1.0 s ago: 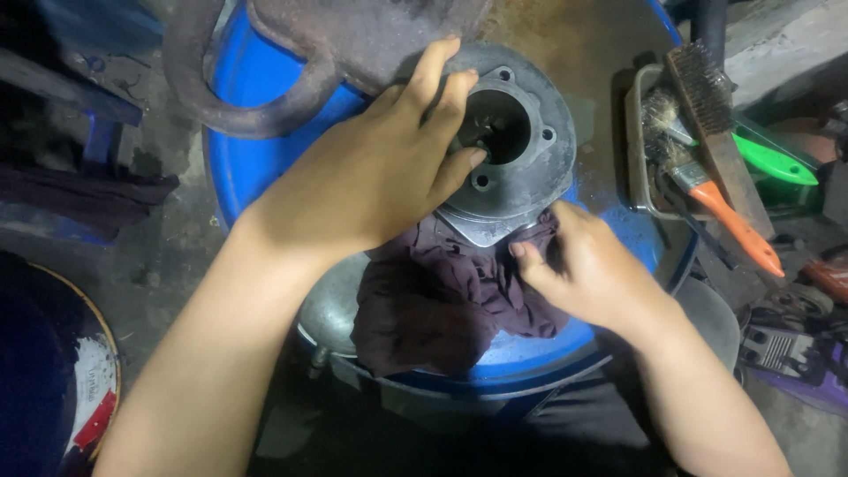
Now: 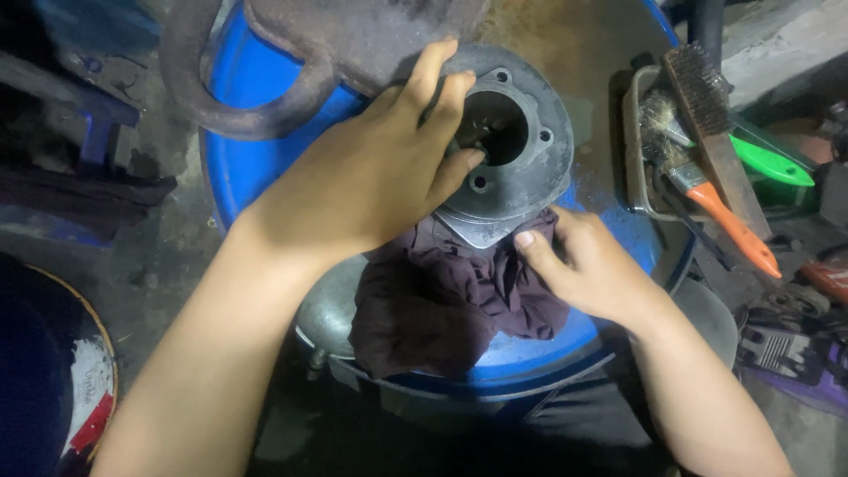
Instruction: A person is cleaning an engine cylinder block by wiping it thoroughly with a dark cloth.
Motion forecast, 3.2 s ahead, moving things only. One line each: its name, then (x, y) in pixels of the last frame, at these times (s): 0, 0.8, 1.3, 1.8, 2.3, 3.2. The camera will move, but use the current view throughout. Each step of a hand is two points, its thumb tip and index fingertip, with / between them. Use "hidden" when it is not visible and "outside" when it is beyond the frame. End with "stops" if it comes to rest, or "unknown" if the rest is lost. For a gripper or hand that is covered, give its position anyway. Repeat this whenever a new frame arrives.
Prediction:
right hand: (518, 235)/(542, 251) (518, 242)/(539, 247) (508, 257)/(524, 242) (529, 235)/(522, 236) (559, 248)/(547, 240) (550, 239)/(553, 198)

